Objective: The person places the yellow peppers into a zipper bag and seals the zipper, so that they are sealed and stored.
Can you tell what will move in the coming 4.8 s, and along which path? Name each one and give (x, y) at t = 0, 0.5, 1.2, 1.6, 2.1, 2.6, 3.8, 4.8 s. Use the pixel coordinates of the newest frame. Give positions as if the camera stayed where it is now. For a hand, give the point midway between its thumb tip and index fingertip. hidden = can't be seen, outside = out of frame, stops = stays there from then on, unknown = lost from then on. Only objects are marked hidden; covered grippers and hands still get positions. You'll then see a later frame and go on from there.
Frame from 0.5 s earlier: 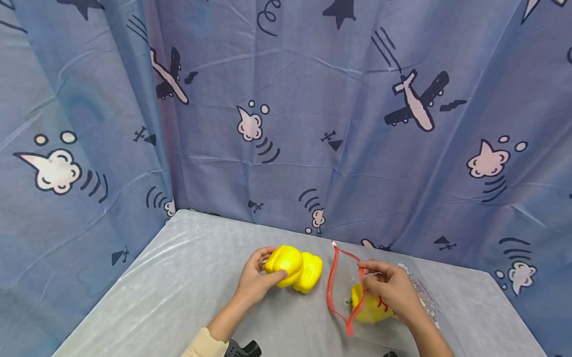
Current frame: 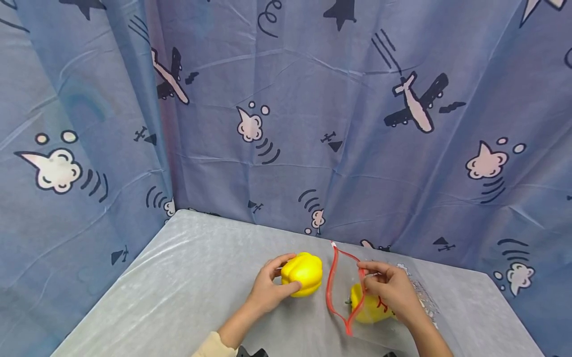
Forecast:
yellow bell pepper: (302, 275) (321, 290) (339, 302) (340, 301) (341, 303) (341, 307) (356, 312) (363, 313)
left hand: (308, 268) (328, 283) (344, 294) (345, 294) (346, 296) (349, 300) (357, 305) (358, 302)

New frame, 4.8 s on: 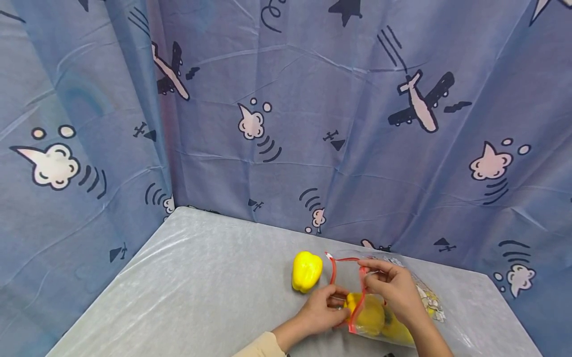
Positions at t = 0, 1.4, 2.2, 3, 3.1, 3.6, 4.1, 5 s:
yellow bell pepper: (307, 271) (308, 268) (307, 269) (305, 271) (306, 275) (317, 282) (329, 284) (341, 280)
left hand: (359, 302) (323, 269) (314, 270) (312, 272) (313, 273) (321, 277) (332, 279) (345, 275)

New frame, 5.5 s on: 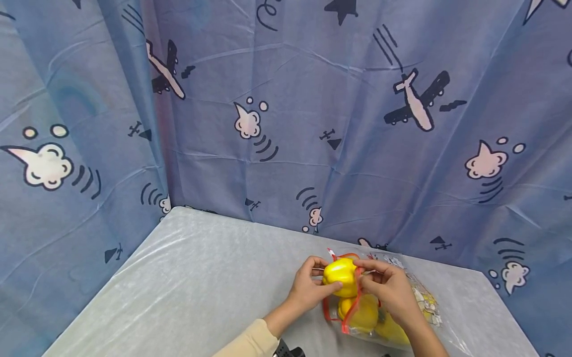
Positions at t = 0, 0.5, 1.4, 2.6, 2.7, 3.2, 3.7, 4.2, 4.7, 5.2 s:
yellow bell pepper: (341, 278) (342, 275) (346, 272) (357, 267) stops
left hand: (343, 273) (347, 272) (348, 272) (337, 267) (334, 266) (334, 261) (336, 255) (336, 253) (335, 249) (336, 247)
right hand: (366, 270) (365, 269) (363, 272) (356, 281) (355, 282) (354, 270) (346, 242) (339, 248) (339, 246) (340, 243)

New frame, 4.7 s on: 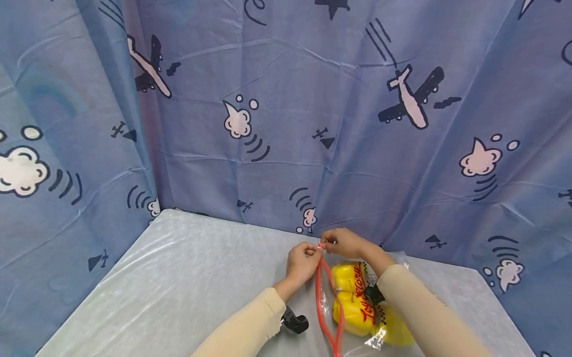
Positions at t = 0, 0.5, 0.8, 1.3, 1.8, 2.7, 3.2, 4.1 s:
left hand: (329, 251) (331, 249) (331, 247) (331, 248) (334, 250) (334, 272) (334, 282) (334, 310)
right hand: (334, 247) (334, 244) (333, 243) (332, 243) (334, 242) (336, 236) (337, 233) (340, 228)

